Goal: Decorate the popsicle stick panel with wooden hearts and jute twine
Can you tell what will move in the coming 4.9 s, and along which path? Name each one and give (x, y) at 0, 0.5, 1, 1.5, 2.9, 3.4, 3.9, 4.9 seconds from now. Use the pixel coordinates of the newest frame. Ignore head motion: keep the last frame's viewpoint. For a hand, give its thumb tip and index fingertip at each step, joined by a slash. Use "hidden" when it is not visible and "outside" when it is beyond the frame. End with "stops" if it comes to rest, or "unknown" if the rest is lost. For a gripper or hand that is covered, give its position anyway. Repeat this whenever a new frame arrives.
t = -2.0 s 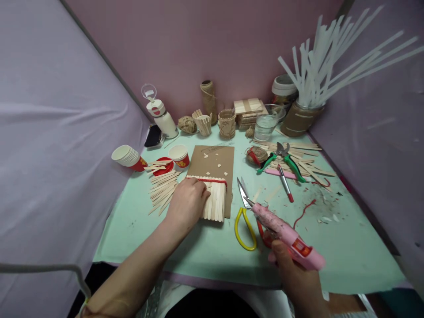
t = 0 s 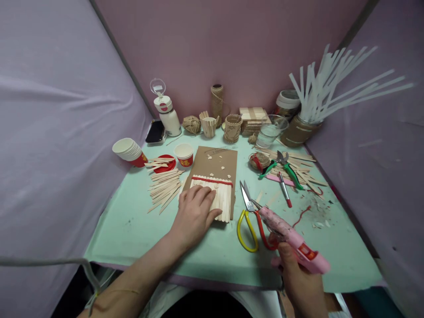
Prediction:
pink hot glue gun: (291, 238) (292, 240) (292, 239) (286, 238) hidden (307, 233) (302, 241) (287, 230)
small wooden heart: (209, 157) (209, 157) (209, 157) (209, 157) hidden hidden (212, 150) (257, 233)
left hand: (219, 207)/(215, 192) (218, 207)/(216, 193) (215, 216)/(212, 198) (216, 221)/(214, 195) (215, 157)/(214, 151) (216, 155)/(214, 154) (217, 151)/(213, 151) (257, 239)/(259, 228)
right hand: (275, 237)/(277, 248) (276, 238)/(278, 250) (275, 238)/(272, 238) (271, 233)/(266, 217) unknown

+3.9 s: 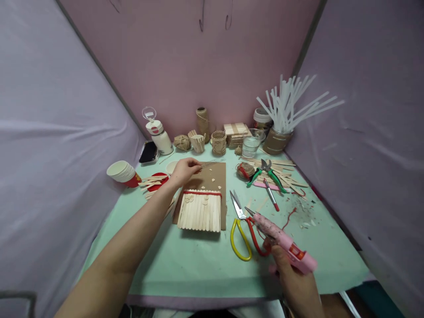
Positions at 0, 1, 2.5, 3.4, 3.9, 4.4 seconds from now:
pink hot glue gun: (282, 240) (268, 232) (266, 238) (265, 239) (262, 238) (263, 241)
small wooden heart: (201, 165) (243, 239) (242, 243) (239, 248) (237, 248) (236, 249)
left hand: (205, 166)/(202, 166) (243, 244)/(245, 233) (242, 246)/(243, 246) (237, 249)/(240, 246) (237, 251)/(240, 245) (237, 248)/(231, 240)
right hand: (269, 240)/(260, 230) (248, 239)/(252, 236) (244, 242)/(249, 239) (243, 243)/(249, 245) (241, 245)/(244, 239) (240, 245)/(245, 222)

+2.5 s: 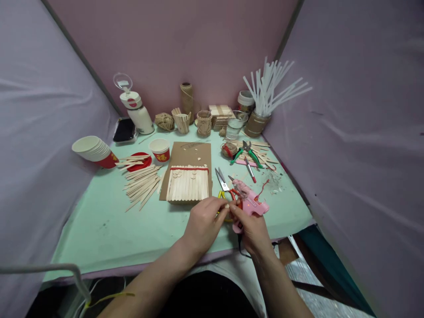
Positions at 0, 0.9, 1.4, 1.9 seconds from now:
left hand: (228, 207)/(229, 207) (224, 211)/(226, 208) (224, 212)/(226, 208) (225, 209)/(219, 204)
right hand: (230, 203)/(234, 202) (229, 205)/(233, 207) (227, 206)/(229, 203) (227, 206)/(230, 190)

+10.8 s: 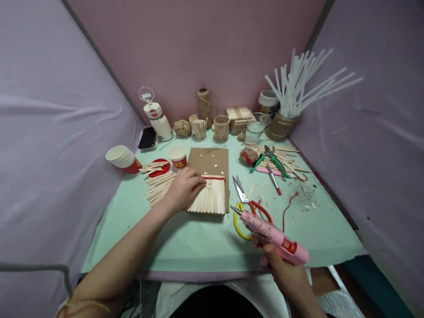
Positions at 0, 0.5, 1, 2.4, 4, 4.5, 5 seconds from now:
pink hot glue gun: hidden hidden hidden (243, 217) hidden (266, 208) (265, 209)
small wooden heart: (222, 173) (222, 173) (222, 173) (222, 173) (222, 173) (221, 159) (219, 140)
left hand: (206, 183)/(206, 184) (206, 182)/(206, 184) (206, 183)/(206, 184) (204, 187)/(207, 185) (220, 165)/(220, 167) (222, 172)/(224, 175) (220, 141)/(220, 142)

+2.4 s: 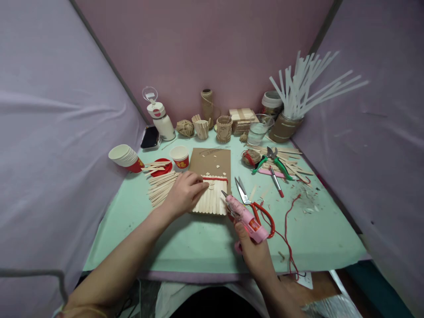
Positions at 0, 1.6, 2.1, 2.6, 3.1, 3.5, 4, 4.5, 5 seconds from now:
pink hot glue gun: (246, 218) hidden (268, 210) (267, 211) (266, 213) (261, 208) (275, 209) (278, 206) (273, 207)
small wooden heart: (225, 174) (225, 174) (224, 160) (222, 141) (230, 208) (235, 213) (234, 183) (247, 207) (244, 211)
left hand: (206, 187)/(209, 185) (222, 166)/(222, 168) (224, 173)/(226, 175) (223, 141)/(223, 143) (232, 204)/(227, 206) (236, 211)/(233, 211) (237, 180)/(232, 180) (241, 214)/(252, 210) (240, 217)/(247, 214)

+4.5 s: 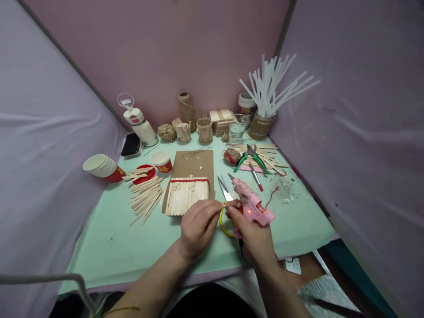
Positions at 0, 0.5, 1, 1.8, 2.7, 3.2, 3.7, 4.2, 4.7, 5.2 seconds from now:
pink hot glue gun: (251, 201) (246, 203) (242, 203) (242, 218) (265, 214) (266, 207) (253, 217) (235, 228) (219, 238) (216, 238)
small wooden heart: (224, 205) (221, 210) (218, 211) (219, 213) (190, 155) hidden hidden hidden hidden hidden
small wooden heart: (201, 167) (201, 167) (201, 167) (201, 167) (201, 167) (200, 159) (198, 149) (186, 192) (184, 205) (181, 208)
left hand: (218, 213)/(226, 208) (218, 216)/(223, 212) (218, 213)/(220, 212) (219, 216)/(218, 212) (190, 157)/(190, 157) (207, 165)/(206, 161) (199, 152)/(199, 151) (178, 192)/(181, 189) (182, 205)/(183, 193) (180, 208)/(182, 196)
right hand: (229, 206)/(229, 205) (224, 208)/(225, 206) (222, 207)/(224, 208) (223, 217)/(228, 213) (241, 210)/(244, 202) (244, 202)/(247, 193) unknown

